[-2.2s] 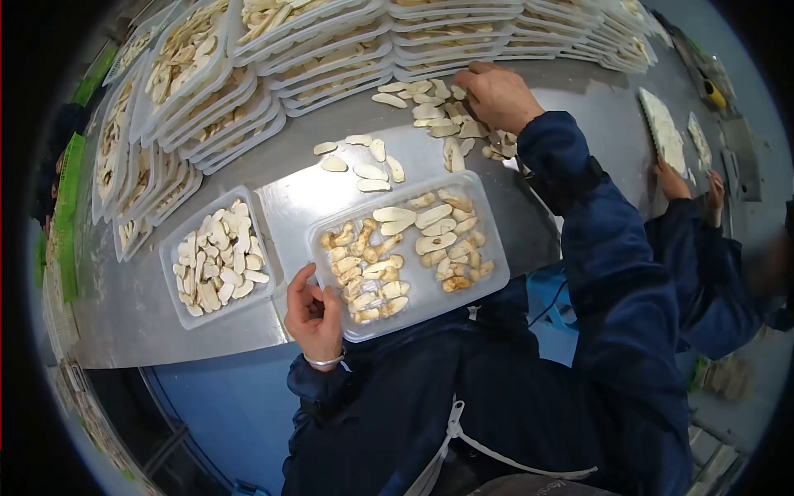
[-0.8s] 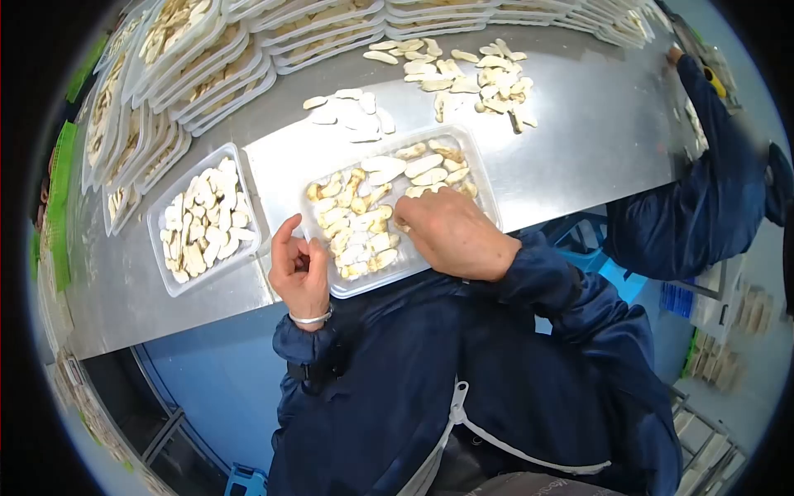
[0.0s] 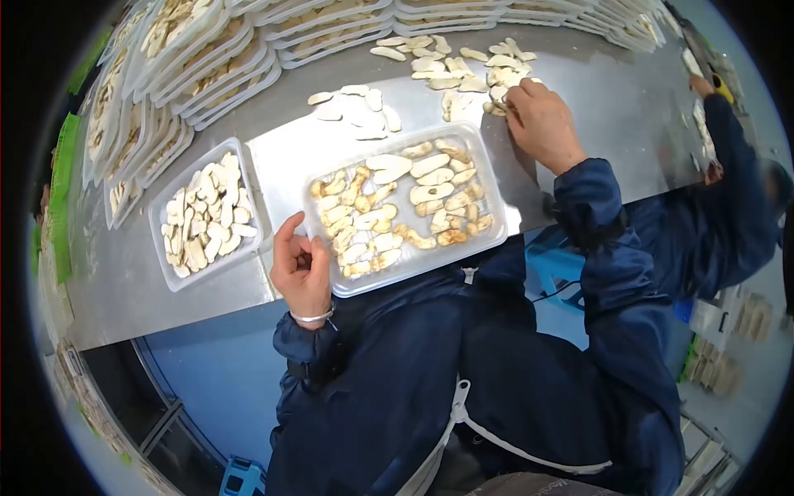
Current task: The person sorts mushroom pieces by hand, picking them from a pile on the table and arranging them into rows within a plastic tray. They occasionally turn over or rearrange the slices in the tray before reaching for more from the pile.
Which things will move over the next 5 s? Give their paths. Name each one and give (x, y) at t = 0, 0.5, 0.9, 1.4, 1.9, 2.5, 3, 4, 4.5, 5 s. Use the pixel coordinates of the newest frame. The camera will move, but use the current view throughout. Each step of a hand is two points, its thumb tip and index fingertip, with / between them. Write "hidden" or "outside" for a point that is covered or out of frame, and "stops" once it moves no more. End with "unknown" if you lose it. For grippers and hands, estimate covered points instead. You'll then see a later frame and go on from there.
pale oblong mushroom slice: (499, 109) (432, 224) (414, 220) stops
small mushroom piece: hidden hidden hidden hidden hidden (496, 124) (498, 120) (531, 205) (531, 217) (529, 223)
right hand: (512, 108)/(514, 105) (447, 221)/(442, 211) (424, 223)/(421, 215) (499, 125)/(494, 116) (491, 103)/(495, 99) (510, 108)/(512, 101) (500, 119)/(503, 113) (547, 220)/(541, 199) (541, 230)/(538, 210) (539, 230)/(538, 216)

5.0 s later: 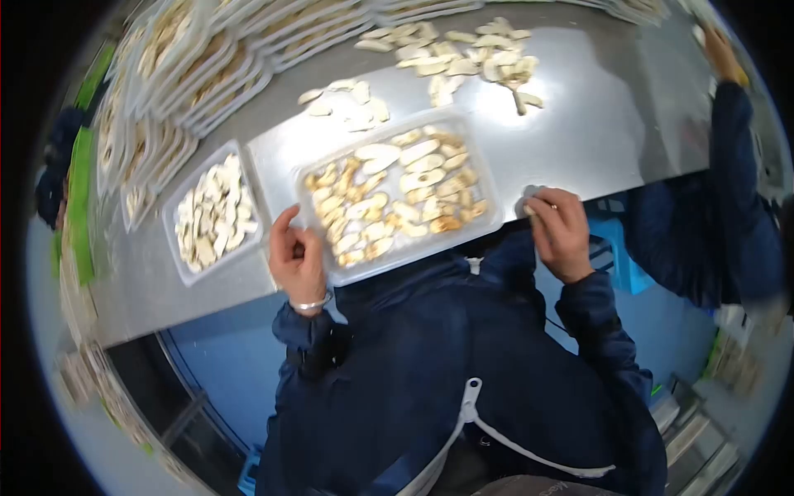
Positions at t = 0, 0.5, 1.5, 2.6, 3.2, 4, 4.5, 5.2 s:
small mushroom piece: (527, 208) (440, 164) hidden hidden hidden hidden hidden hidden
right hand: (539, 216)/(536, 201) (471, 167)/(454, 154) (519, 146)/(516, 126) (643, 144)/(653, 134) (638, 143)/(649, 133) (580, 152)/(585, 138) (576, 150)/(574, 145) (525, 115)/(541, 103)

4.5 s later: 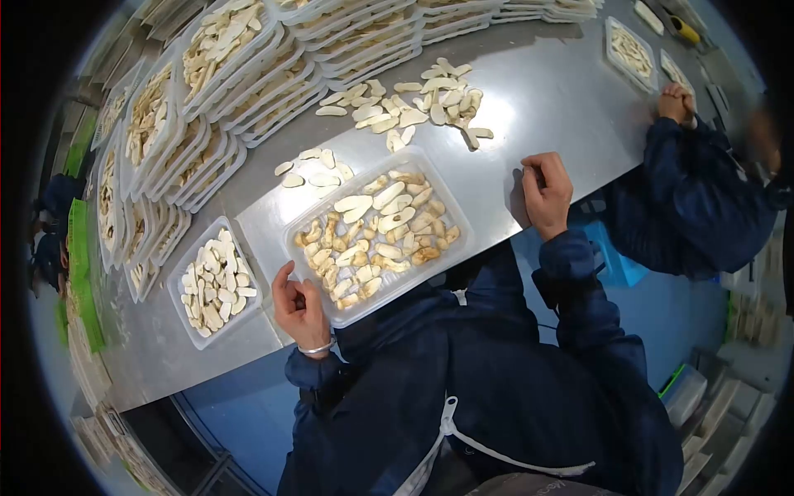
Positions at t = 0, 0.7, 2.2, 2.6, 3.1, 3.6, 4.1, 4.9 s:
dark narrow mushroom slice: (470, 139) (473, 140) (400, 257) (389, 273) (395, 261) stops
slim mushroom slice: hidden hidden hidden hidden hidden hidden (472, 111) (430, 115)
right hand: (530, 168)/(527, 164) (475, 148)/(489, 133) (402, 257)/(395, 249) (394, 274)/(388, 265) (517, 137)/(543, 45) (518, 114)/(546, 42) (479, 107)/(470, 102) (445, 117)/(443, 113)

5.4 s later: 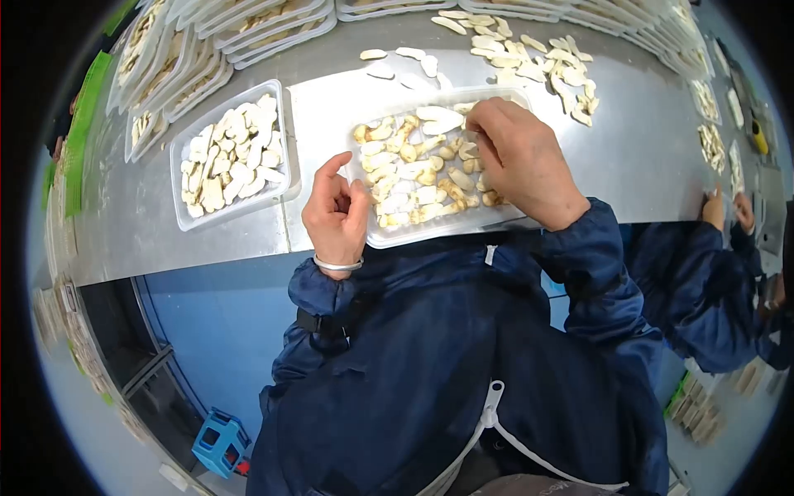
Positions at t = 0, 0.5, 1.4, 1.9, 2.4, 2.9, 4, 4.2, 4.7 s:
large clear plastic tray: (440, 166) (440, 166) (487, 171) stops
oval white mushroom slice: (380, 72) (380, 72) (380, 72) (381, 71) (447, 118) (446, 131) stops
left hand: (356, 184)/(347, 156) (355, 185)/(346, 156) (387, 158)/(376, 126) (378, 74)/(387, 59) (433, 118)/(437, 111) (435, 123)/(442, 117) (431, 105)/(429, 101) (430, 84)/(426, 77) (419, 68)/(417, 57)
right hand: (488, 137)/(483, 129) (517, 121)/(506, 106) (578, 170)/(581, 151) (609, 168)/(602, 155) (602, 166)/(596, 156) (599, 165)/(595, 156) stops

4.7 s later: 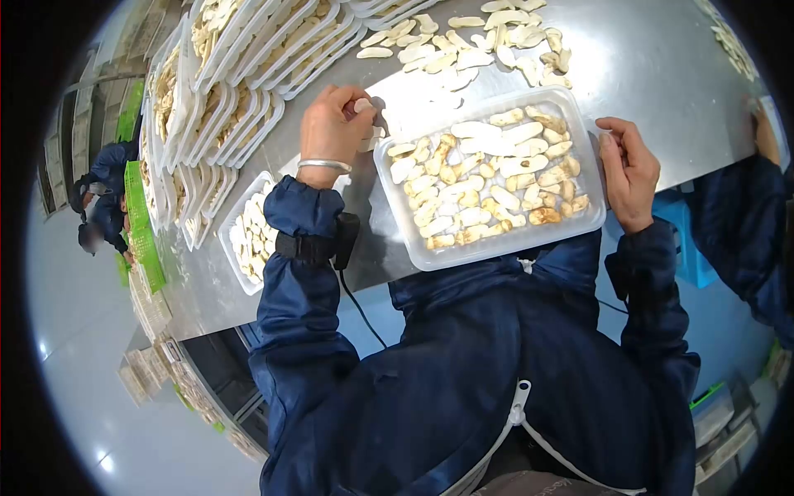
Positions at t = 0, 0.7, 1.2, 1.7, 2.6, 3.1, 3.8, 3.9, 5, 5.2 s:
white mushroom slice: (363, 107) (434, 138) (429, 145) stops
long white mushroom slice: hidden hidden hidden (440, 100) (418, 74) (435, 74) hidden hidden (467, 125) (467, 125)
left hand: (370, 110)/(365, 100) (422, 135)/(420, 132) (400, 105)/(403, 90) (425, 101)/(422, 91) (426, 73)/(419, 62) (442, 64)/(431, 60) (498, 117)/(490, 114) (499, 117)/(490, 112) (365, 228)/(359, 213) (365, 231)/(360, 216)
right hand: (604, 136)/(601, 124) (601, 134)/(599, 122) (601, 135)/(600, 122) (601, 135)/(598, 121) (603, 138)/(602, 125) (602, 139)/(604, 125) (603, 139)/(603, 126) (603, 139)/(603, 125) (567, 97)/(564, 92) (559, 100)/(553, 93)

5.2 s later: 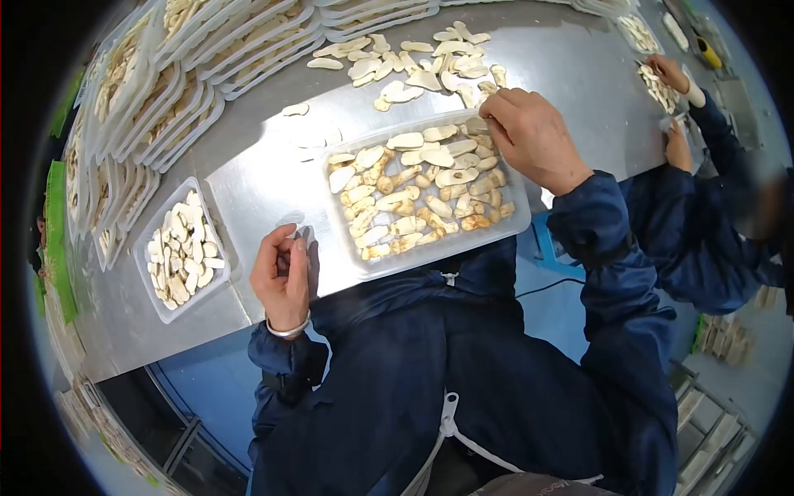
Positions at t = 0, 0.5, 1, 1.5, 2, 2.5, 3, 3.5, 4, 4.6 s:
cream mushroom slice: (476, 124) (487, 89) (502, 93) (506, 100) (471, 128) (467, 127) hidden hidden hidden hidden
left hand: (298, 242)/(293, 227) (298, 244)/(295, 235) (298, 250)/(298, 245) (302, 247)/(301, 239) stops
right hand: (494, 121)/(490, 115) (502, 89)/(489, 76) (512, 93)/(507, 83) (515, 93)/(509, 84) (480, 133)/(489, 130) (477, 130)/(483, 124) (530, 87)/(534, 82) (527, 104)/(518, 91) (536, 111)/(534, 99) (538, 96)/(535, 88)

